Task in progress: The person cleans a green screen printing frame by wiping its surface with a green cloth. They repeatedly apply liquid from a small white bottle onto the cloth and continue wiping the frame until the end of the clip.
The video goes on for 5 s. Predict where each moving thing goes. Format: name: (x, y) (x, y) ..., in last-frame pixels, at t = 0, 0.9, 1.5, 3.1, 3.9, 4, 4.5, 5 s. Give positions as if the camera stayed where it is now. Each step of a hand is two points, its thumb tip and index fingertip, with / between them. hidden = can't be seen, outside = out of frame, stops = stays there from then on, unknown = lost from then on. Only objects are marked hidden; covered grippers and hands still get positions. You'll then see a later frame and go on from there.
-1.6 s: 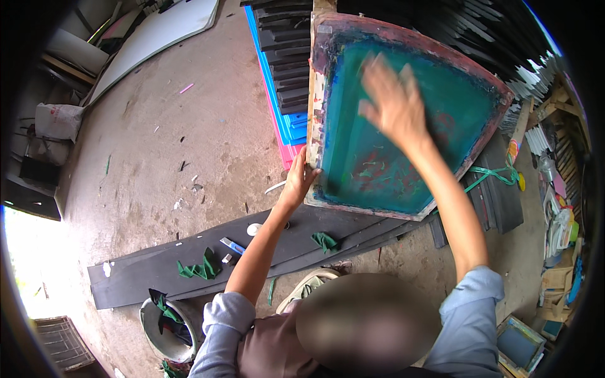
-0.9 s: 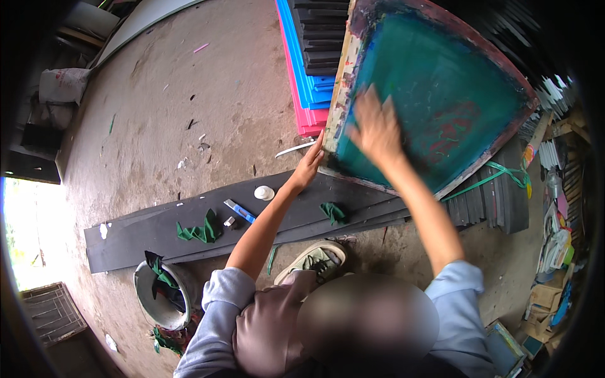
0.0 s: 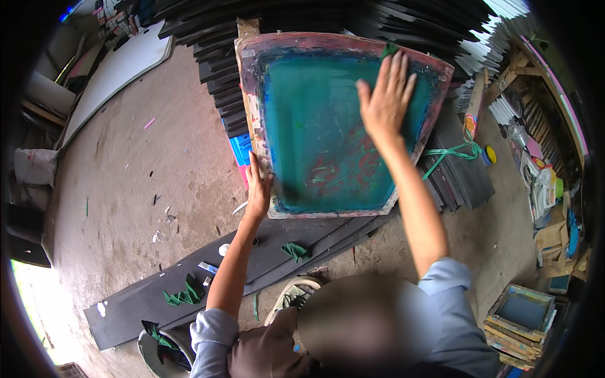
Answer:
green cloth: (389, 52) (316, 177) (297, 220) (279, 246) (266, 228) (261, 233) stops
small white bottle: (225, 250) (225, 250) (225, 250) (225, 250) (225, 250) (227, 249) (237, 246) (239, 244)
left hand: (267, 176)/(246, 152) (280, 203)/(254, 174) (291, 222)/(285, 201) (273, 251)/(263, 243) (236, 252)/(220, 239) (238, 252)/(224, 238) (247, 253)/(237, 237) (245, 252)/(235, 238)
right hand: (350, 89)/(377, 63) (332, 177)/(322, 173) (305, 219)/(312, 208) (268, 237)/(282, 237) (267, 230)/(270, 218) (263, 231)/(267, 220) (256, 229)/(255, 225) (260, 228)/(256, 226)

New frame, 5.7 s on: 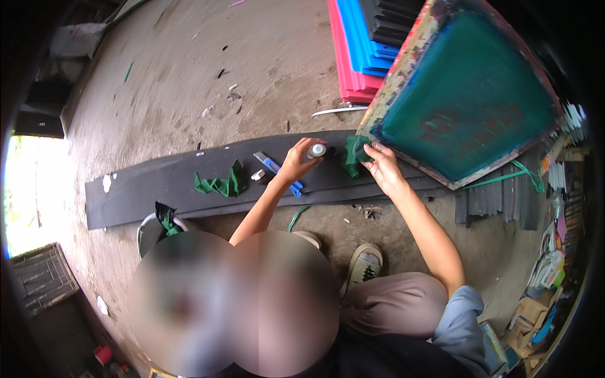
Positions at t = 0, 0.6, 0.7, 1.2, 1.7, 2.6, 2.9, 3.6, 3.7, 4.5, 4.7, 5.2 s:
green cloth: (357, 148) (459, 125) (454, 121) (421, 123) (431, 122) (441, 116) (441, 116) (426, 93) (421, 120) (443, 64) (416, 136) (437, 148)
left hand: (321, 160)/(324, 143) (376, 126)/(375, 100) (377, 124)/(373, 95) (377, 118)/(370, 91) (381, 118)/(377, 93) (375, 121)/(372, 94) (374, 120)/(372, 94) (371, 120)/(368, 93) (375, 120)/(372, 94) (371, 118)/(368, 93) (377, 120)/(375, 96) (375, 120)/(369, 95)
right hand: (366, 145)/(362, 143) (455, 122)/(462, 118) (445, 125)/(456, 115) (418, 144)/(411, 127) (410, 140)/(409, 116) (419, 134)/(428, 108) (418, 136)/(427, 109) (409, 121)/(410, 96) (399, 137)/(402, 112) (421, 84)/(435, 58) (396, 152)/(402, 126) (415, 163)/(422, 141)

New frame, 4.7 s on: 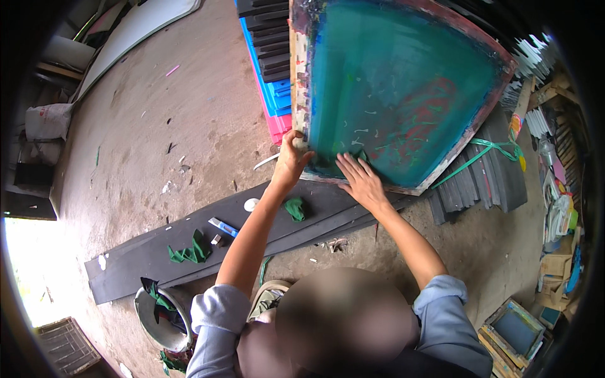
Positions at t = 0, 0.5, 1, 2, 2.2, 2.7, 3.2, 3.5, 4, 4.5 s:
green cloth: (354, 158) (383, 161) (394, 156) (394, 92) (409, 71) (422, 44) (391, 123) (392, 168) (375, 160) (359, 161)
left hand: (310, 156)/(298, 134) (308, 157)/(292, 135) (303, 154)/(286, 136) (304, 156)/(287, 137) (303, 155)/(287, 138) (304, 156)/(288, 138) (302, 156)/(285, 138) (301, 156)/(283, 136) (306, 156)/(288, 137) (307, 156)/(291, 136)
right hand: (339, 181)/(335, 155) (363, 185)/(364, 160) (362, 170)/(368, 145) (381, 119)/(391, 91) (383, 93)/(402, 66) (388, 78)/(419, 54) (368, 151)/(383, 127) (364, 185)/(370, 162) (370, 181)/(354, 162) (360, 179)/(344, 163)

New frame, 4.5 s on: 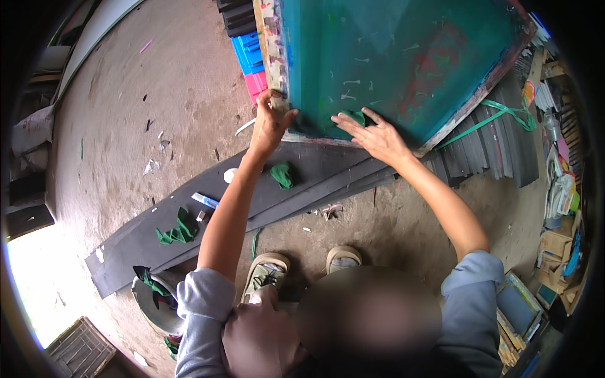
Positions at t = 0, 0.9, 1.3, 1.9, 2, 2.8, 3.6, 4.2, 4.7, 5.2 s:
green cloth: (354, 118) (362, 120) (322, 119) (389, 129) (404, 129) (332, 101) (394, 94) (321, 162) (325, 168) (325, 168)
green cloth: (281, 175) (281, 175) (281, 175) (281, 175) (281, 175) (281, 175) (281, 175) (286, 168) (304, 202) (307, 248)
left hand: (294, 115)/(273, 93) (296, 115)/(274, 93) (295, 114)/(273, 86) (296, 115)/(273, 95) (291, 115)/(267, 94) (296, 114)/(279, 94) (294, 116)/(278, 94) (295, 187)/(289, 170) (288, 186)/(292, 163) (280, 192)/(285, 171)
right hand: (356, 139)/(337, 121) (357, 141)/(345, 121) (333, 135)/(319, 115) (379, 147)/(368, 127) (394, 149)/(383, 128) (328, 127)/(314, 103) (382, 119)/(371, 97) (328, 176)/(316, 167) (319, 195)/(318, 143) (343, 228)/(327, 166)

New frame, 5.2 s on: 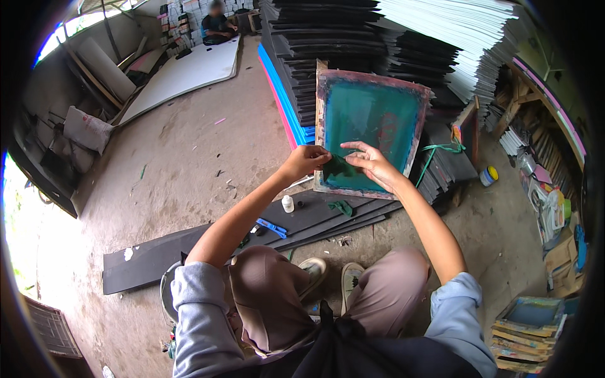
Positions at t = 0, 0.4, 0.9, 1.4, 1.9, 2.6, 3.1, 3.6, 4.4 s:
green cloth: (338, 166) (378, 153) (379, 116) (366, 135) (355, 158) (352, 100) (344, 95) (359, 139) hidden
left hand: (330, 158)/(330, 160) (332, 167)/(331, 169) (324, 173)/(326, 175) (319, 164)/(311, 158) (322, 165)/(311, 150) (319, 168)/(310, 150) (319, 169)/(311, 151) (330, 170)/(310, 154) (324, 173)/(305, 155)
right hand: (348, 159)/(343, 151) (375, 150)/(378, 152) (379, 122)/(382, 109) (371, 146)/(361, 131) (358, 172)/(346, 159) (341, 124)/(346, 103) (335, 124)/(337, 103) (347, 168)/(346, 148) (362, 180)/(359, 163)

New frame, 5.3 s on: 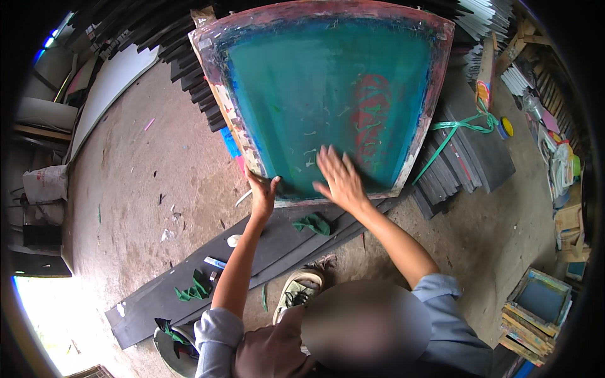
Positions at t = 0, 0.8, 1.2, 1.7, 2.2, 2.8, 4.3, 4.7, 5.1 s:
green cloth: hidden (365, 71) hidden hidden hidden (287, 34) hidden (357, 179) hidden
left hand: (278, 177)/(244, 161) (280, 178)/(246, 161) (277, 179)/(243, 162) (281, 179)/(248, 159) (272, 180)/(251, 161) (266, 179)/(254, 162) (255, 194)/(263, 182) (263, 183)/(255, 178) (259, 186)/(247, 180)
right hand: (314, 187)/(317, 157) (343, 100)/(368, 62) (342, 156)/(337, 128) (309, 154)/(293, 129) (307, 145)/(290, 124) (269, 76)/(283, 38) (352, 202)/(338, 190) (332, 193)/(357, 177) (365, 129)/(399, 115)

